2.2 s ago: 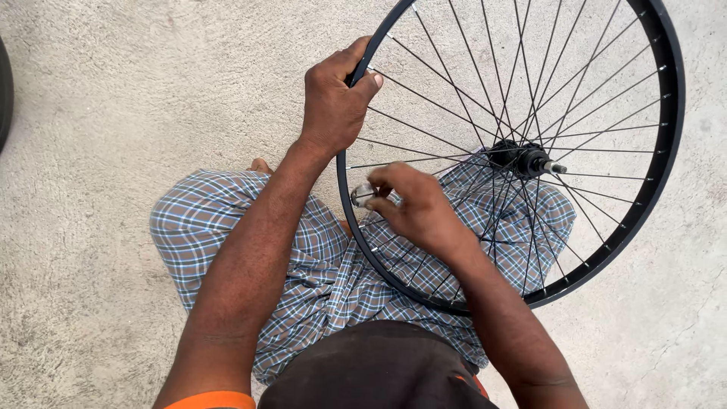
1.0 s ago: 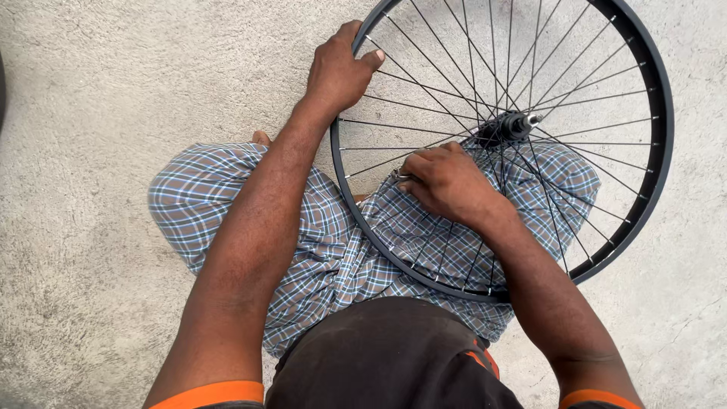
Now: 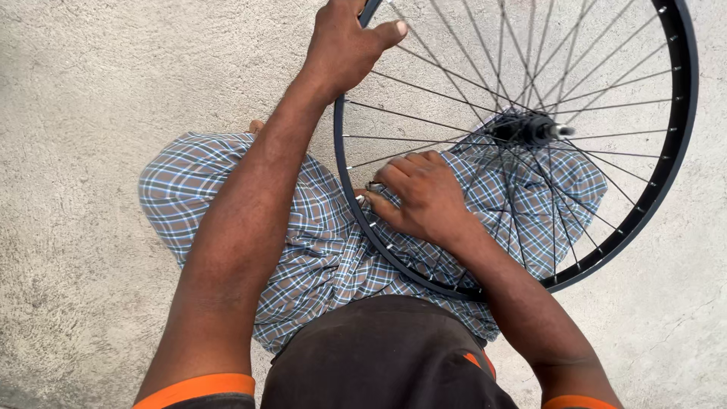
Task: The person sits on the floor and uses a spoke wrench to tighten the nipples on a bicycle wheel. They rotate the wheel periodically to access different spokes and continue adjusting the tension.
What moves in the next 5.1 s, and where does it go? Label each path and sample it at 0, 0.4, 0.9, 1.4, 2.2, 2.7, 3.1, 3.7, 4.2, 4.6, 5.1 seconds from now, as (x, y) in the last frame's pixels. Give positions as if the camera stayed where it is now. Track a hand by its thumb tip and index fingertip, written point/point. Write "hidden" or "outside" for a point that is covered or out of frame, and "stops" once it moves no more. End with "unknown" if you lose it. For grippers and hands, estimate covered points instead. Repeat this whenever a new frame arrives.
black spoked bicycle wheel: (520, 125) (542, 129) (556, 137) (563, 137) (541, 128) (545, 133) (545, 138) (544, 138) (538, 141) (540, 140) (530, 136)
round silver spoke wrench: (374, 187) (387, 196) (390, 196) (405, 196) (386, 195) (383, 195) (374, 199) (376, 201) (400, 201) (401, 202) (415, 172)
left hand: (405, 25)/(385, 12) (415, 19)/(389, 35) (424, 27)/(396, 42) (429, 24)/(397, 45) (421, 19)/outside (417, 22)/outside (416, 26)/outside (408, 26)/outside (406, 36)/(384, 50) (408, 38)/(381, 60) (407, 31)/(397, 15)
right hand: (368, 198)/(385, 185) (383, 212)/(395, 194) (387, 212)/(397, 196) (404, 202)/(401, 190) (391, 206)/(388, 194) (392, 219)/(384, 197) (391, 207)/(380, 187) (380, 218)/(374, 191) (404, 218)/(409, 205) (396, 223)/(407, 204) (417, 187)/(417, 177)

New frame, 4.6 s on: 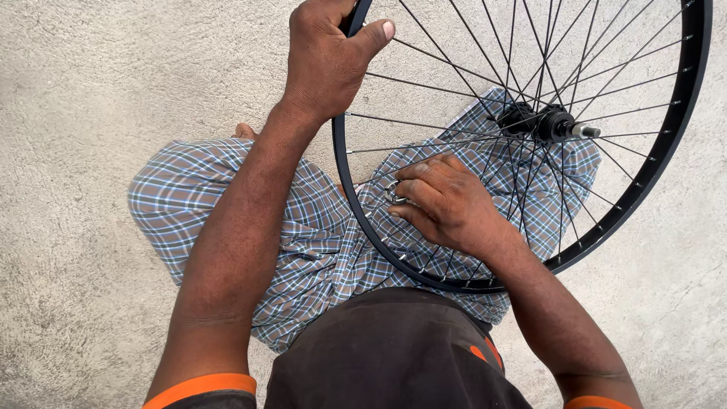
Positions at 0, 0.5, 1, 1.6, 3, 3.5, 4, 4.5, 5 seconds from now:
round silver spoke wrench: (395, 193) (406, 162) (381, 182) (374, 191) (374, 193) (384, 193) (378, 199) (374, 194) (401, 175)
left hand: (387, 26)/(363, 51) (386, 19)/(375, 5) (405, 23)/outside (394, 25)/outside (388, 28)/outside (394, 27)/outside (394, 29)/outside (393, 27)/outside (390, 27)/outside
right hand: (393, 214)/(402, 194) (410, 176)/(409, 166) (392, 180)/(379, 168) (385, 199)/(382, 185) (385, 216)/(382, 198) (388, 216)/(382, 193) (386, 205)/(383, 188) (386, 195)/(383, 184) (401, 195)/(403, 183)

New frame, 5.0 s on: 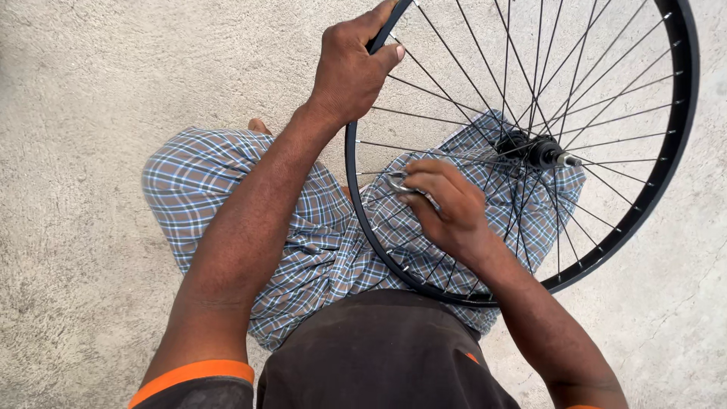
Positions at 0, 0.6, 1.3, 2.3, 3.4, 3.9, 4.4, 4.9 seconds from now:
round silver spoke wrench: (400, 182) (378, 219) (376, 222) (377, 220) (391, 249) (399, 247) (400, 251) (400, 206)
left hand: (397, 48)/outside (387, 51)/(371, 64) (390, 51)/(376, 65) (389, 49)/(373, 64) (390, 47)/(378, 51) (395, 51)/(392, 7) (398, 51)/(393, 7) (403, 84)/(390, 45)
right hand: (399, 201)/(402, 190) (383, 235)/(379, 223) (373, 229)/(371, 208) (385, 237)/(374, 219) (405, 256)/(391, 241) (409, 263)/(392, 236) (402, 263)/(397, 242) (403, 209)/(401, 195)

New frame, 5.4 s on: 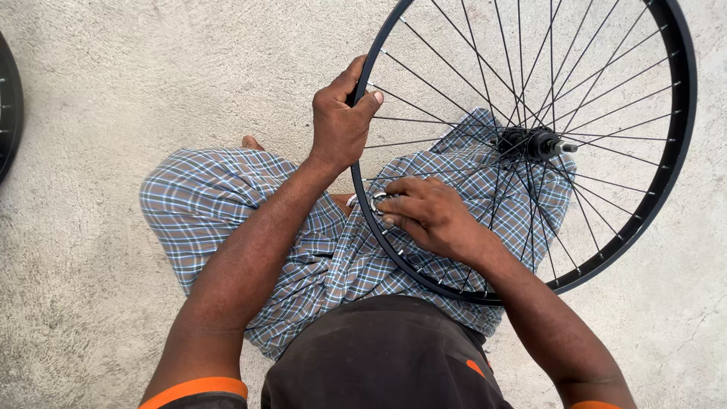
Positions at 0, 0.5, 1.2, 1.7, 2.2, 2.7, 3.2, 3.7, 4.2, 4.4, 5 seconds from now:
black spoked bicycle wheel: (527, 140) (528, 143) (530, 143) (514, 144) (510, 141) (513, 140) (519, 141) (523, 143) stops
round silver spoke wrench: (382, 203) (380, 205) (387, 204) (378, 227) (390, 216) (393, 216) (397, 202) (387, 215) stops
left hand: (379, 95)/(368, 53) (377, 96)/(367, 54) (382, 95)/(371, 53) (379, 80)/(365, 45) (369, 76)/(359, 37) (373, 73)/(365, 42) (382, 72)/(370, 34) (390, 76)/(379, 36) (396, 80)/(383, 37) stops
right hand: (387, 214)/(383, 201) (388, 221)/(388, 203) (382, 214)/(383, 194) (385, 240)/(387, 228) (392, 233)/(396, 221) (393, 233)/(398, 220) (403, 211)/(398, 201) (399, 213)/(390, 202) (396, 225)/(393, 205) (392, 228)/(390, 210) (399, 224)/(392, 205)

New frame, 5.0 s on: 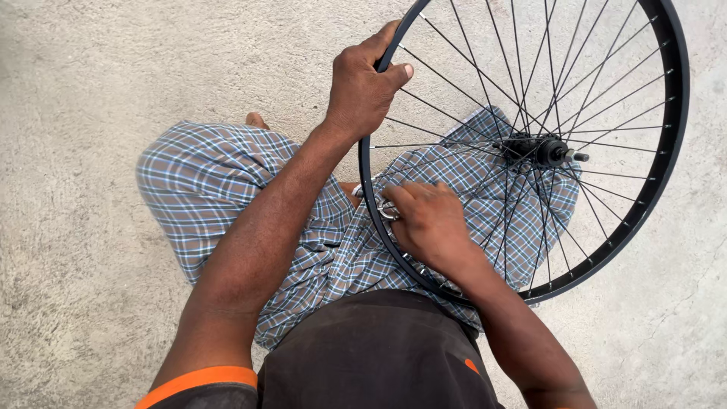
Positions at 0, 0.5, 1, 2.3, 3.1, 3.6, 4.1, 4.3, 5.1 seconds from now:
round silver spoke wrench: (389, 209) (401, 211) (381, 175) (374, 212) (373, 210) (381, 207) (380, 204) (387, 214) (390, 218)
left hand: (409, 68)/(399, 19) (408, 69)/(399, 20) (404, 69)/(395, 21) (391, 74)/(387, 25) (393, 76)/(390, 27) (400, 74)/(395, 24) (411, 64)/(400, 12) (407, 70)/(400, 15) (409, 72)/(402, 15)
right hand: (399, 217)/(393, 197) (396, 226)/(397, 204) (384, 180)/(384, 171) (378, 213)/(378, 203) (382, 213)/(378, 202) (389, 217)/(390, 209) (387, 211)/(381, 198) (395, 225)/(393, 210) (391, 233)/(388, 205)

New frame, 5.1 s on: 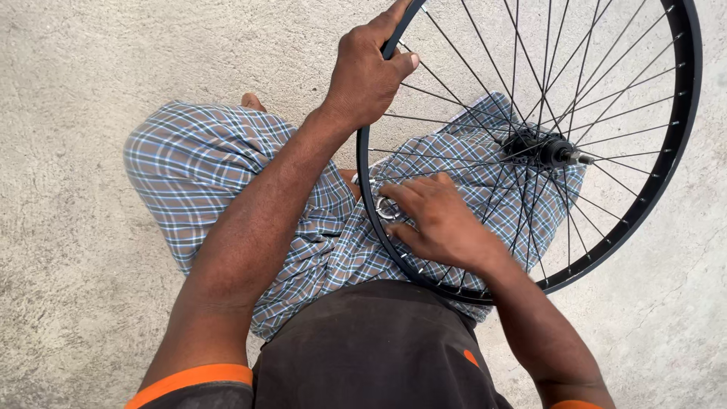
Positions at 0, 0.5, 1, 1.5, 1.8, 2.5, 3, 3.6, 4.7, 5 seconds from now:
round silver spoke wrench: (389, 207) (386, 204) (390, 203) (391, 209) (405, 209) (386, 189) (380, 202) (384, 200) (377, 197) (407, 201)
left hand: (413, 56)/outside (411, 56)/outside (415, 55)/outside (411, 53)/outside (425, 51)/outside (420, 57)/(412, 1) (403, 53)/outside (402, 50)/outside (401, 49)/outside (401, 40)/outside
right hand: (390, 222)/(387, 194) (392, 219)/(383, 198) (391, 216)/(394, 198) (393, 224)/(395, 210) (414, 216)/(415, 206) (390, 196)/(389, 179) (380, 216)/(378, 190) (376, 211)/(371, 186) (382, 222)/(381, 208) (405, 217)/(407, 202)

